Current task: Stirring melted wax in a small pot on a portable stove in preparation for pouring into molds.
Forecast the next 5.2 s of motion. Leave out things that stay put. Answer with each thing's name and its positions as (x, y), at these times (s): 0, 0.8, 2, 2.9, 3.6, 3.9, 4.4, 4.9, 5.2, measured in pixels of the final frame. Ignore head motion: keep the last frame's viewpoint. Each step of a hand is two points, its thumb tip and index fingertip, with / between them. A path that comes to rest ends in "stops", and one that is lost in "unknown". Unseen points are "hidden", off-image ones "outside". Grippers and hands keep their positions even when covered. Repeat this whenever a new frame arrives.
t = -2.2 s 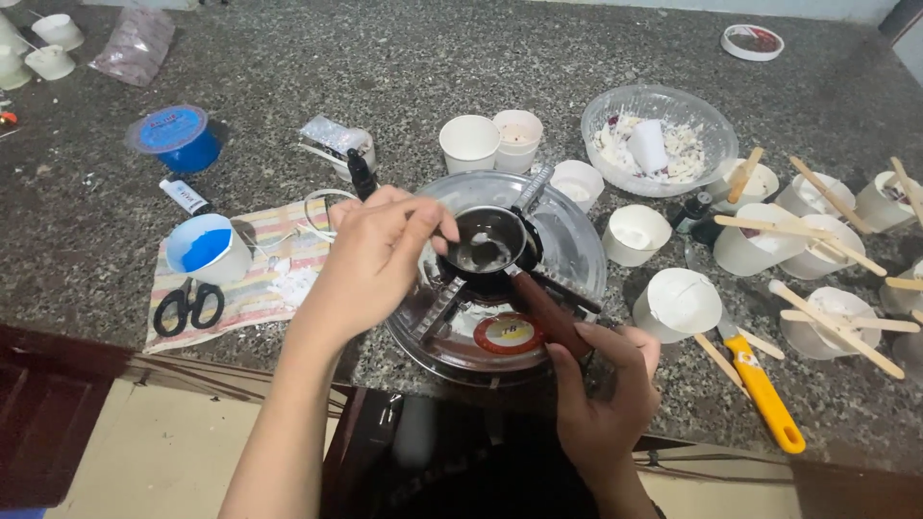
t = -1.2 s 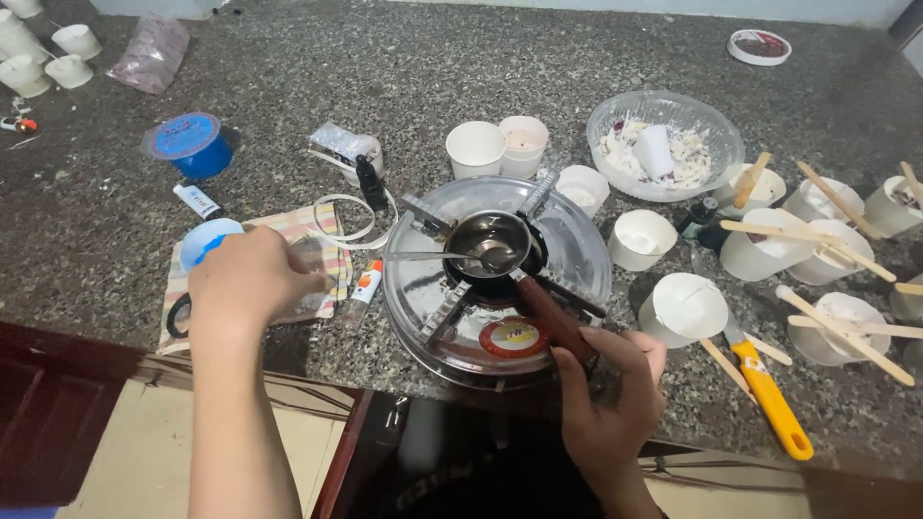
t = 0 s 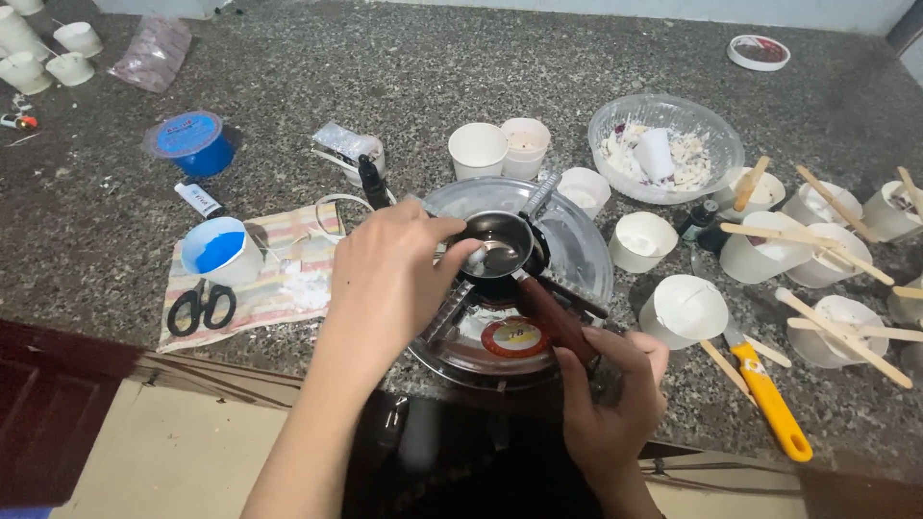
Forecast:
metal spoon: (453, 254) (441, 255) (452, 224) (490, 223) (489, 229) (483, 228) (482, 227) (472, 230) (475, 234)
left hand: (474, 248)/(460, 238) (377, 203)/(375, 217) (434, 209)/(455, 206) (491, 171)/(497, 203) (480, 186)/(473, 233) (472, 180)/(465, 227) (469, 192)/(459, 231) (470, 201)/(452, 240) (471, 208)/(469, 242)

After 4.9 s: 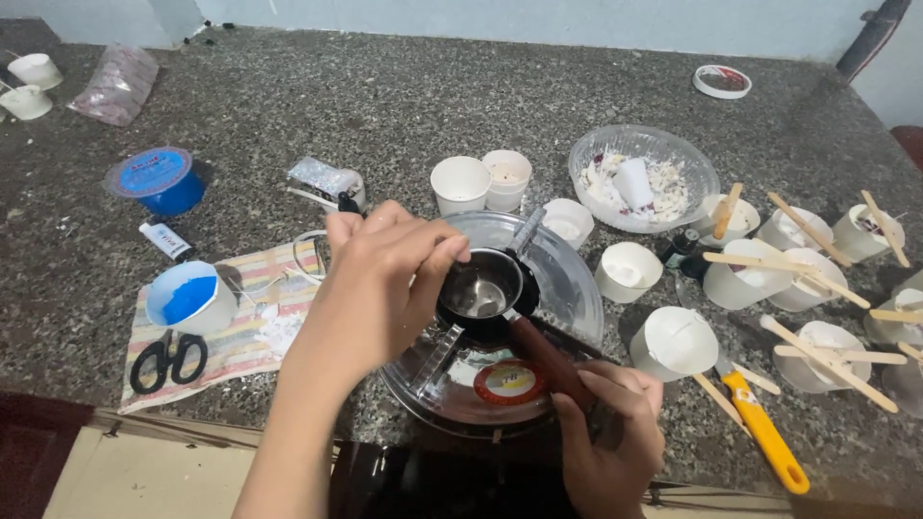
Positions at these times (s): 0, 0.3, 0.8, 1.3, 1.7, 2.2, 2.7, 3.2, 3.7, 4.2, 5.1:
metal spoon: (461, 278) (465, 282) (461, 283) (463, 284) (468, 279) (472, 287) (476, 289) (474, 292) (467, 285) (460, 280) (456, 277)
left hand: (459, 247)/(440, 288) (460, 255)/(458, 289) (454, 253)/(462, 291) (454, 240)/(454, 287) (456, 243)/(453, 289) (464, 251)/(444, 297) (461, 259)/(453, 305) (468, 259)/(458, 317) (465, 249)/(461, 300) (456, 247)/(455, 295) (446, 242)/(451, 283)

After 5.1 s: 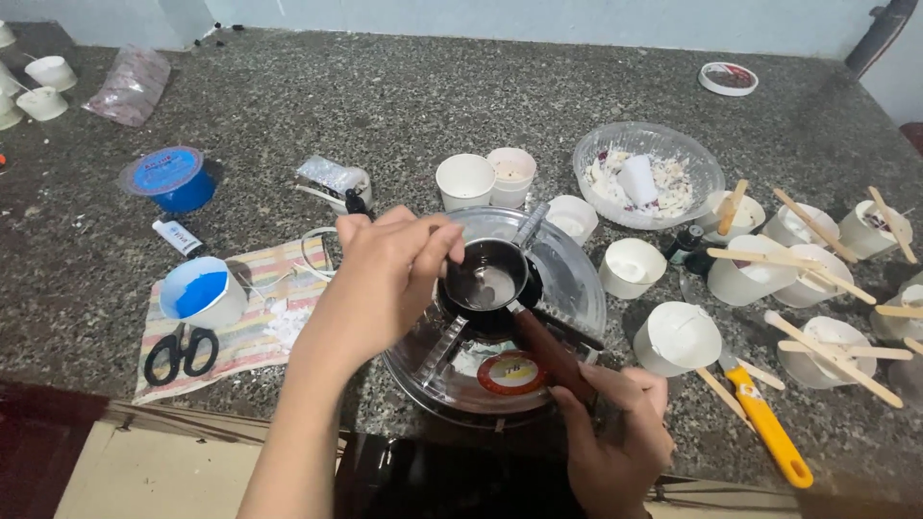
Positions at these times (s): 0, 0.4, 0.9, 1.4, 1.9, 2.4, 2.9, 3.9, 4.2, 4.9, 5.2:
metal spoon: (460, 268) (465, 269) (463, 270) (463, 270) (463, 271) (471, 272) (479, 267) (482, 266) (473, 260) (430, 287) (430, 287)
left hand: (450, 233)/(455, 274) (443, 240)/(459, 282) (450, 235)/(460, 276) (458, 238)/(462, 283) (442, 250)/(466, 284) (466, 240)/(477, 284) (470, 236)/(491, 277) (469, 239)/(487, 283) (461, 232)/(488, 256) (257, 306)/(241, 289) (271, 300)/(260, 293)

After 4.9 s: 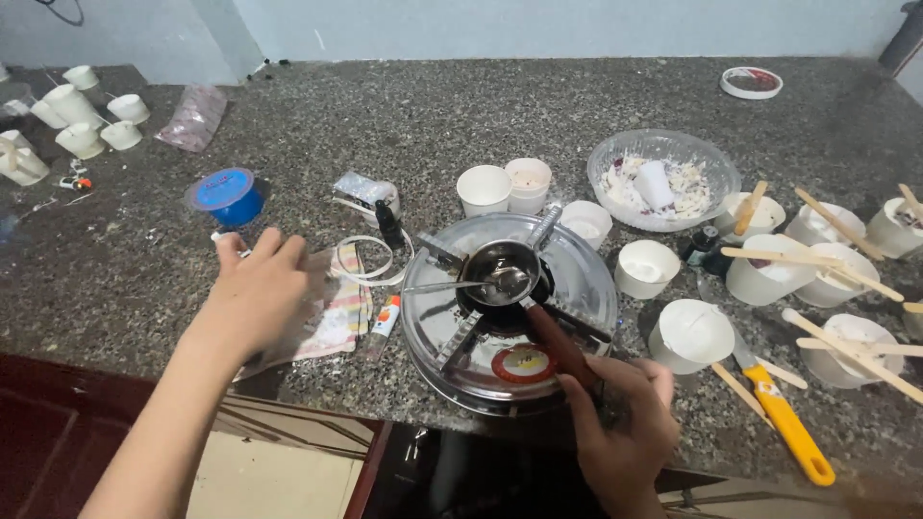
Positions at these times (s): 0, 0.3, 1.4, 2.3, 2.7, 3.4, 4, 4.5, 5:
metal spoon: (453, 285) (453, 285) (453, 285) (453, 285) (453, 285) (496, 256) (501, 259) (502, 265) (501, 267)
left hand: (302, 304)/(288, 289) (314, 298)/(305, 293) (342, 293)/(323, 289) (366, 208)/(329, 251) (421, 271)/(413, 262) (487, 235)/(509, 252) (494, 242)/(513, 268) (500, 246)/(513, 283) (501, 255)/(510, 282)

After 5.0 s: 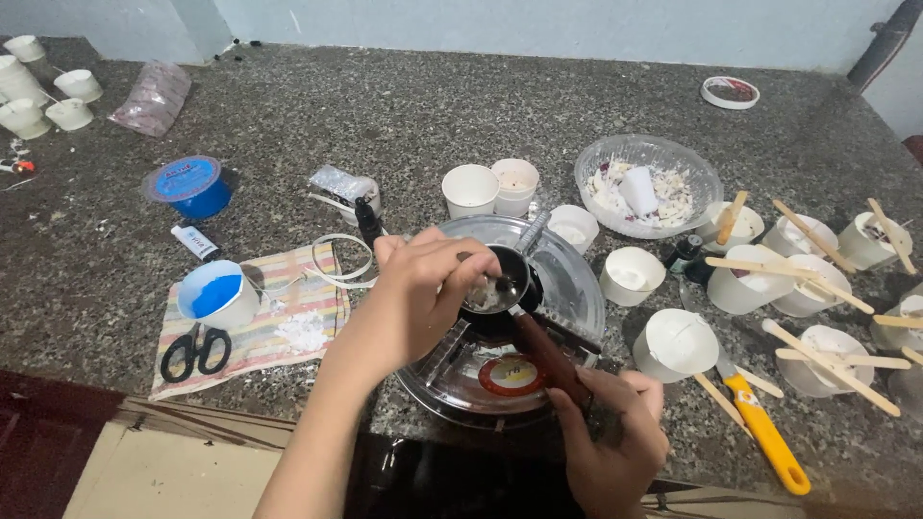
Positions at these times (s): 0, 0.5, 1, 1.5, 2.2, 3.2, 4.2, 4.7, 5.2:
metal spoon: (486, 274) (463, 267) (464, 264) (461, 262) (458, 261) (459, 254) (476, 259) (467, 260) (475, 263)
left hand: (487, 263)/(495, 290) (455, 246)/(465, 271) (453, 244)/(470, 265) (452, 244)/(469, 263) (446, 242)/(465, 255) (446, 242)/(466, 251) (466, 264)/(481, 256) (457, 254)/(471, 255) (466, 252)/(481, 270)
right hand: (558, 388)/(583, 376) (566, 383)/(594, 370) (552, 388)/(585, 375) (550, 378)/(580, 363) (554, 370)/(578, 359) (538, 375)/(568, 364) (535, 370)/(569, 361) (535, 369)/(556, 356) (534, 369)/(557, 359)

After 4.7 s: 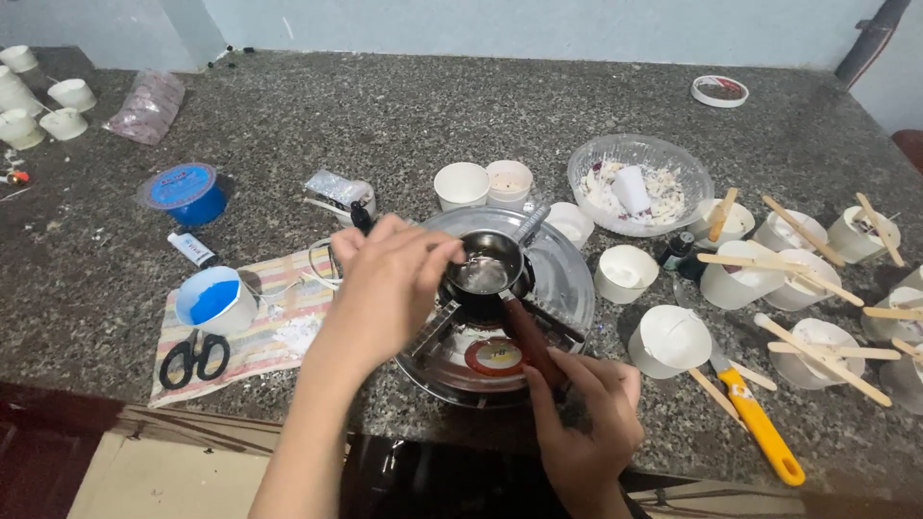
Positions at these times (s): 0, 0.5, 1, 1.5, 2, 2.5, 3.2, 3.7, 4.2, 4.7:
metal spoon: (463, 261) (470, 264) (471, 258) (474, 249) (471, 253) (478, 254) (463, 248) (455, 240) (437, 270) (437, 270)
left hand: (452, 255)/(466, 255) (462, 253)/(476, 270) (487, 212)/(474, 262) (468, 234)/(449, 283) (470, 237)/(468, 281) (480, 227)/(491, 276) (462, 224)/(473, 257) (462, 233)/(473, 225) (427, 318)/(431, 317) (485, 410)/(458, 426)

